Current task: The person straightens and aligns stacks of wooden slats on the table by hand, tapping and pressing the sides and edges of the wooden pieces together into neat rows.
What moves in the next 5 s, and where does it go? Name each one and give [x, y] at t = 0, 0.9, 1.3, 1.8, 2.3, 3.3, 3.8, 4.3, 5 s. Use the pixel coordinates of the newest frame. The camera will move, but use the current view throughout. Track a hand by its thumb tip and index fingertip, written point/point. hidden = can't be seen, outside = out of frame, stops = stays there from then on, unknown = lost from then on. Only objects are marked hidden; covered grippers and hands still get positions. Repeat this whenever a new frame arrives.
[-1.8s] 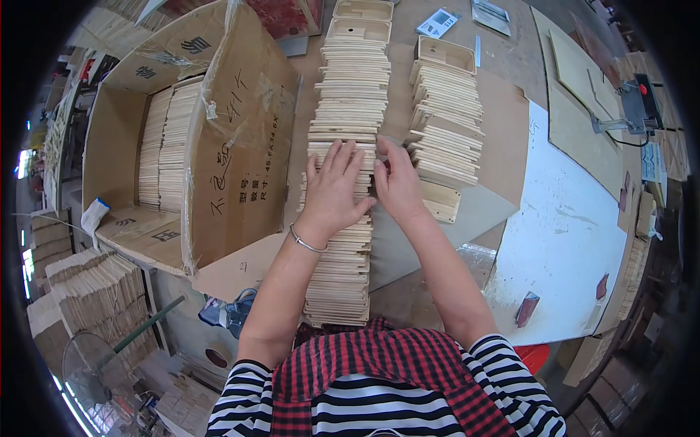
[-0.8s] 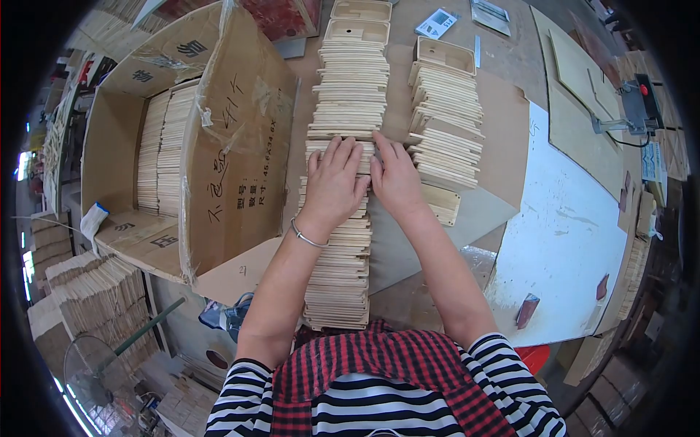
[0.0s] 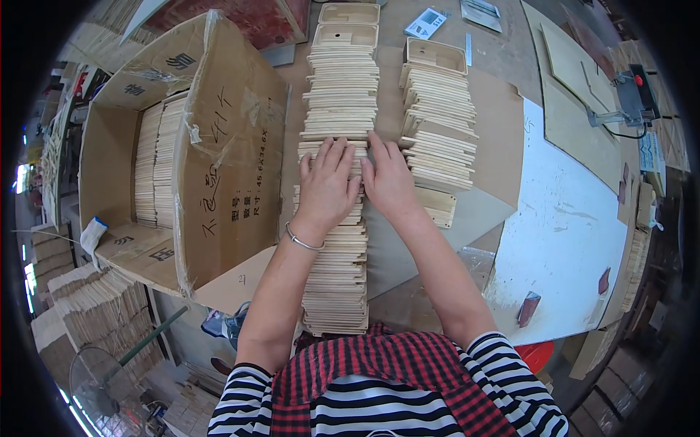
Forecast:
left hand: [355, 180]/[350, 147] [359, 165]/[353, 134] [358, 165]/[352, 133] [359, 165]/[355, 132] [360, 162]/[355, 132] [361, 150]/[359, 120] [362, 146]/[359, 121] [363, 147]/[359, 121] [363, 138]/[359, 106]
right hand: [366, 160]/[373, 134] [367, 149]/[375, 132] [373, 147]/[378, 129] [373, 144]/[376, 123] [376, 144]/[376, 123] [378, 130]/[378, 113] [378, 125]/[379, 105] [377, 127]/[378, 107] [382, 117]/[380, 99]

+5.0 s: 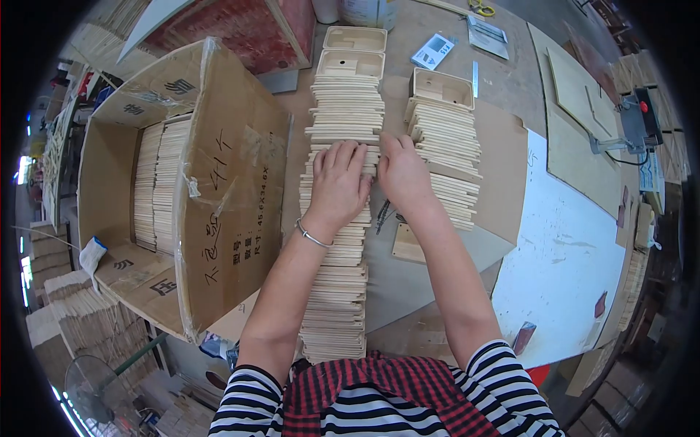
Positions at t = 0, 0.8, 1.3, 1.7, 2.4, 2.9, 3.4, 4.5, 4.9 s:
left hand: [366, 179]/[363, 146] [364, 176]/[357, 142] [362, 167]/[355, 135] [363, 162]/[358, 131] [363, 161]/[360, 130] [365, 159]/[362, 127] [370, 154]/[363, 121] [368, 147]/[361, 116] [371, 142]/[363, 111]
right hand: [386, 157]/[385, 137] [378, 148]/[378, 134] [372, 146]/[376, 138] [382, 142]/[385, 125] [382, 146]/[384, 128] [385, 142]/[385, 124] [387, 131]/[384, 115] [384, 139]/[380, 115] [391, 126]/[387, 106]

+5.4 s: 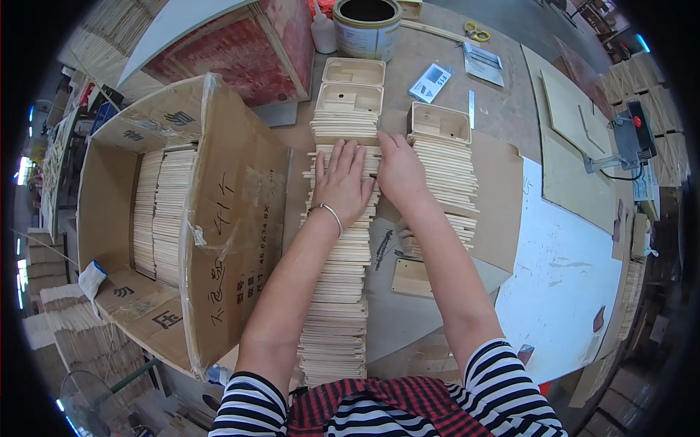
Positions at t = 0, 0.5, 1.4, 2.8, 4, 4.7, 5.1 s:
right hand: [386, 156]/[380, 138] [386, 159]/[380, 141] [381, 145]/[375, 124] [385, 142]/[380, 122] [378, 130]/[367, 114] [460, 271]/[468, 259] [439, 292]/[448, 276]

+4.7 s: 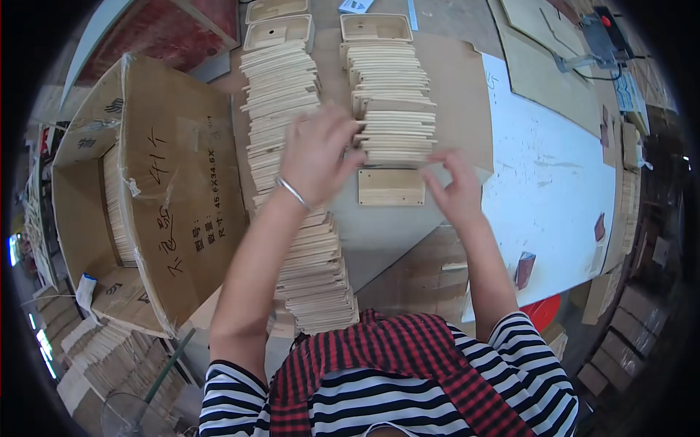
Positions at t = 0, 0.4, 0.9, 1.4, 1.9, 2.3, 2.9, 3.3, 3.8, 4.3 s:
flat wooden slat with holes: [392, 187] [395, 181] [395, 185] [398, 166] [399, 166] [399, 170] stops
left hand: [356, 158]/[353, 126] [371, 199]/[373, 183] [378, 199]/[381, 176] [380, 180]/[394, 161] [383, 180]/[392, 160] [392, 184]/[399, 166] [390, 179]/[401, 157] stops
right hand: [426, 168]/[432, 154] [413, 198]/[419, 179] [417, 201]/[426, 173] [416, 177]/[428, 165] [422, 175]/[435, 164] [424, 179]/[427, 166] [429, 176]/[436, 160] [431, 169]/[439, 153] [427, 171]/[434, 155] [425, 166]/[433, 147]

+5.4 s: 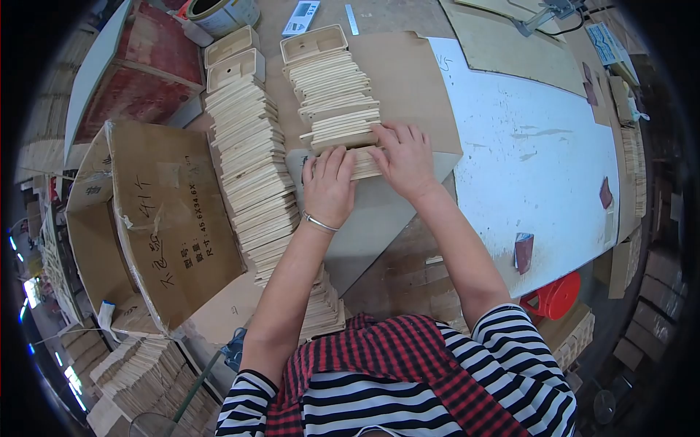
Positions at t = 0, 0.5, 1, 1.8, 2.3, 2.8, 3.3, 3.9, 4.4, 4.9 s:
left hand: [353, 182]/[353, 152] [350, 180]/[351, 144] [351, 179]/[350, 142] [356, 176]/[348, 132] [357, 174]/[349, 127] [357, 176]/[347, 129] [361, 176]/[348, 121] [365, 179]/[344, 118] [366, 180]/[338, 112] [368, 182]/[340, 113]
right hand: [372, 151]/[375, 128] [372, 152]/[376, 131] [364, 145]/[368, 126] [367, 140]/[373, 122] [370, 125]/[376, 107] [370, 129]/[371, 113] [369, 116]/[371, 99] [364, 114]/[367, 96] [362, 120]/[367, 107] [364, 106]/[363, 88]

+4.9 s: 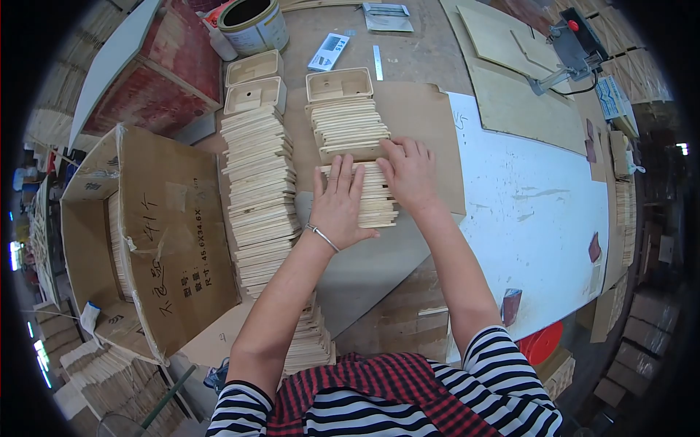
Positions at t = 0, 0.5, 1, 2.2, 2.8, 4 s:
left hand: [377, 236]/[359, 164] [385, 235]/[364, 161] [390, 229]/[363, 160] [390, 206]/[359, 149] [390, 201]/[356, 143] unknown
right hand: [383, 161]/[385, 142] [385, 155]/[393, 137] [386, 160]/[392, 151] [379, 141]/[382, 126] [378, 145]/[381, 132] [369, 129]/[370, 110]

